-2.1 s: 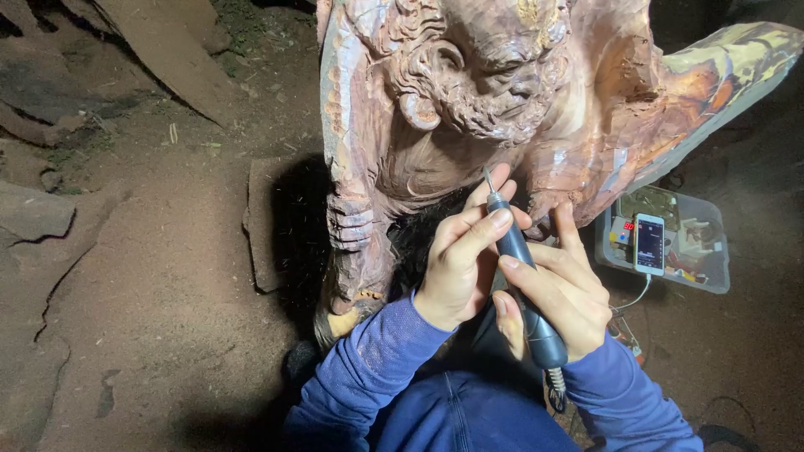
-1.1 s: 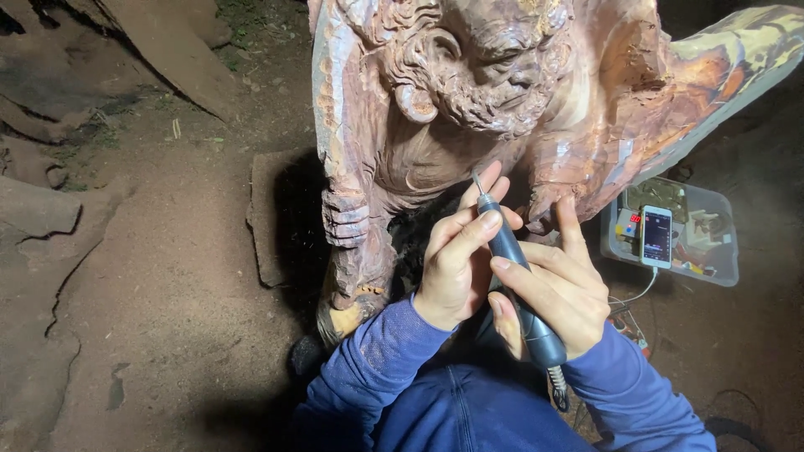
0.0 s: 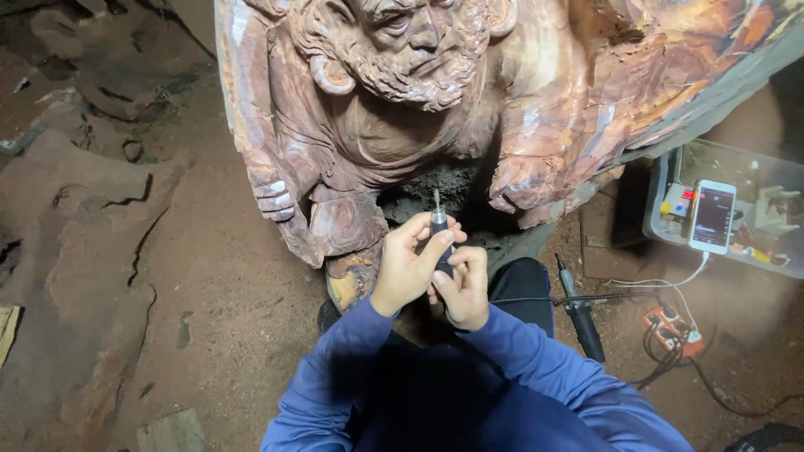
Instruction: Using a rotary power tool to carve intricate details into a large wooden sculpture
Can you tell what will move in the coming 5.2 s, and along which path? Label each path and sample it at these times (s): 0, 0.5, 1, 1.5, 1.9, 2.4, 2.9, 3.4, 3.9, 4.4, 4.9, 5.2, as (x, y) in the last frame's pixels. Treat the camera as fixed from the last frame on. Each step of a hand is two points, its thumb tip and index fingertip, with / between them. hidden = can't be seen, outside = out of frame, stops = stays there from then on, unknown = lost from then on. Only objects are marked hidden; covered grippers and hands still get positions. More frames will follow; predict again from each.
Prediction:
dark rotary carving handpiece with silver tip: (442, 252) (451, 217) (448, 212) (441, 222) (448, 231) (452, 201) (459, 196) (463, 188) (465, 192) (465, 192) (464, 197) (460, 201)
left hand: (452, 230)/(454, 219) (457, 189)/(461, 177) (454, 185)/(459, 174) (448, 194)/(452, 186) (454, 199)/(460, 193) (459, 176)/(464, 164) (463, 167)/(468, 153) (467, 156)/(471, 144) (469, 157)/(474, 146) (468, 161)/(472, 151) (468, 163)/(474, 152) (466, 167)/(471, 158)
right hand: (438, 273)/(451, 261) (427, 233)/(474, 186) (425, 232)/(468, 183) (417, 240)/(457, 194) (431, 240)/(469, 196) (428, 214)/(471, 172) (438, 207)/(479, 166) (442, 195)/(486, 156) (448, 201)/(486, 158) (447, 200)/(486, 159) (447, 202)/(487, 162) (441, 206)/(482, 167)

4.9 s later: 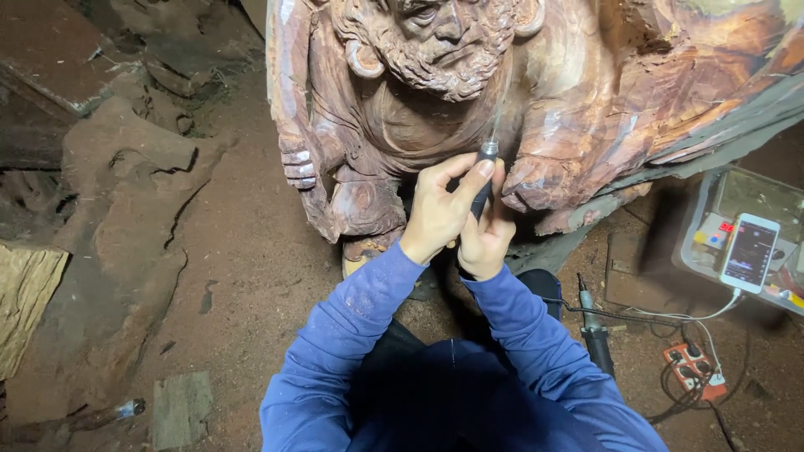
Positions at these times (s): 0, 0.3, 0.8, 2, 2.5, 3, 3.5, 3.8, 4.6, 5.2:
dark rotary carving handpiece with silver tip: (480, 196) (476, 199) (475, 200) (381, 199) (374, 194) (381, 197) (390, 198) (404, 195) (414, 207) (408, 195)
left hand: (487, 162)/(494, 153) (485, 166)/(490, 158) (483, 165)/(489, 155) (360, 174)/(394, 197) (336, 172)/(371, 187) (349, 177)/(383, 188) (360, 178)/(395, 187) (383, 173)/(410, 176) (400, 184)/(424, 189) (379, 142)/(419, 129)
right hand: (463, 199)/(507, 164) (457, 203)/(502, 170) (453, 205)/(498, 172) (387, 215)/(400, 155) (378, 214)/(403, 152) (389, 211)/(411, 152) (390, 214)/(415, 159) (402, 213)/(431, 157) (411, 228)/(438, 166) (398, 229)/(422, 139)

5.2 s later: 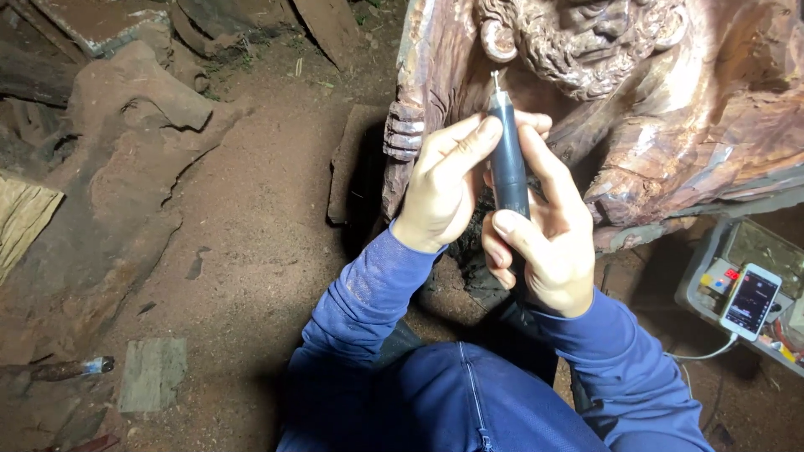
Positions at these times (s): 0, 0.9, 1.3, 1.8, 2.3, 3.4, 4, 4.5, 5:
left hand: (496, 123)/(534, 118) (512, 122)/(544, 117) (515, 118)/(545, 115) (518, 121)/(547, 119) (495, 113)/(536, 111) (503, 120)/(535, 113) (485, 121)/(523, 120) (515, 128)/(544, 123) (510, 133)/(542, 135)
right hand: (496, 213)/(530, 129) (511, 212)/(537, 132) (514, 209)/(541, 131) (514, 211)/(545, 131) (497, 205)/(528, 121) (496, 209)/(532, 126) (490, 213)/(520, 131) (516, 219)/(539, 131) (514, 224)/(532, 135)

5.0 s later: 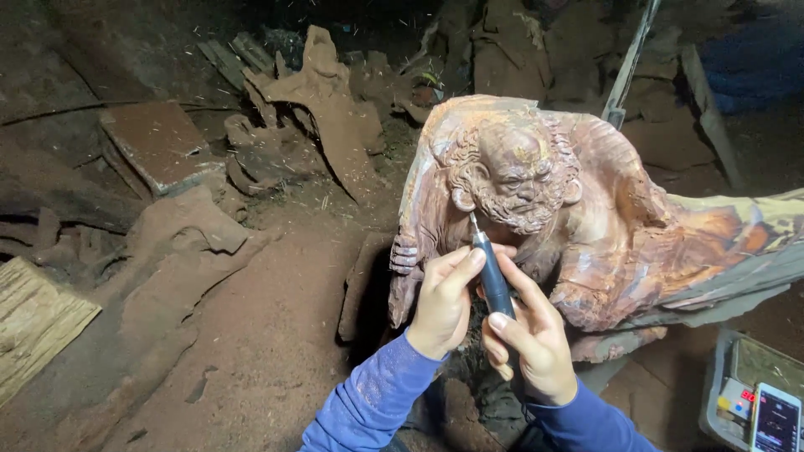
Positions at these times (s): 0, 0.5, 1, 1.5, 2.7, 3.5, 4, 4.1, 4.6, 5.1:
dark rotary carving handpiece with silver tip: (496, 294) (486, 300) (511, 338) (495, 300) (495, 294) (503, 299) (497, 297) (496, 298) (494, 299) (505, 303)
left hand: (482, 251)/(507, 252) (468, 264)/(493, 260) (509, 302)/(527, 296) (485, 261)/(509, 258) (485, 253)/(506, 250) (501, 260)/(518, 264) (490, 256)/(510, 252) (488, 256)/(508, 252) (483, 259)/(504, 252) (507, 265)/(521, 258)
right hand: (493, 318)/(500, 253) (486, 329)/(486, 264) (496, 363)/(518, 311) (485, 321)/(501, 265) (486, 316)/(503, 261) (489, 319)/(513, 259) (489, 320)/(507, 268) (487, 319)/(503, 267) (486, 323)/(501, 270) (489, 322)/(518, 269)

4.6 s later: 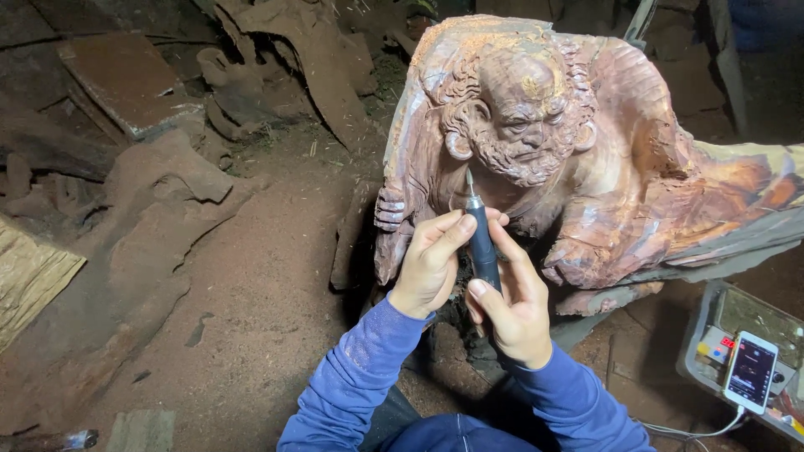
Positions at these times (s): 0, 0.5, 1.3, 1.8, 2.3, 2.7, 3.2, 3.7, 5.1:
dark rotary carving handpiece with silver tip: (485, 257) (496, 261) (508, 262) (515, 254) (516, 254) (514, 255) (505, 260) (502, 261) (491, 304)
left hand: (475, 215)/(498, 207) (500, 222)/(516, 214) (532, 218)/(545, 217) (542, 209)/(553, 213) (551, 212)/(561, 218) (542, 215)/(555, 214) (535, 217)/(547, 221) (531, 218)/(543, 220) (502, 274)/(517, 272)
right hand: (476, 281)/(494, 226) (479, 281)/(512, 225) (486, 280)/(525, 236) (488, 271)/(533, 226) (486, 272)/(529, 229) (488, 271)/(533, 227) (477, 276)/(522, 233) (479, 279)/(522, 236) (472, 324)/(502, 275)

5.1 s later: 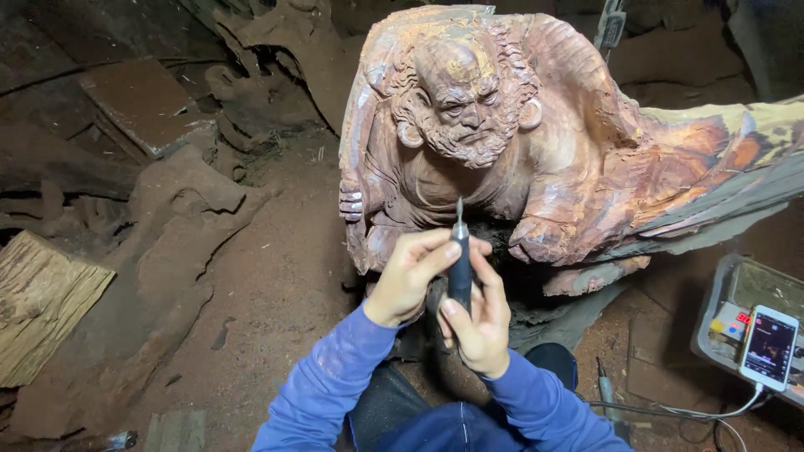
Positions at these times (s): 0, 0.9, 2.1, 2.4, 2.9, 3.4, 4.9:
dark rotary carving handpiece with silver tip: (460, 279) (459, 320) (417, 260) (426, 274) (434, 237) (427, 237) (434, 241)
left hand: (461, 247)/(482, 245) (442, 298)/(468, 287) (401, 237)/(420, 224) (404, 249)/(432, 241) (411, 218)/(437, 204) (407, 215)/(436, 204) (414, 223)/(437, 212)
right hand: (446, 300)/(473, 251) (455, 341)/(463, 296) (413, 271)/(427, 233) (425, 291)/(423, 252) (443, 269)/(416, 217) (429, 262)/(402, 213) (443, 269)/(410, 215)

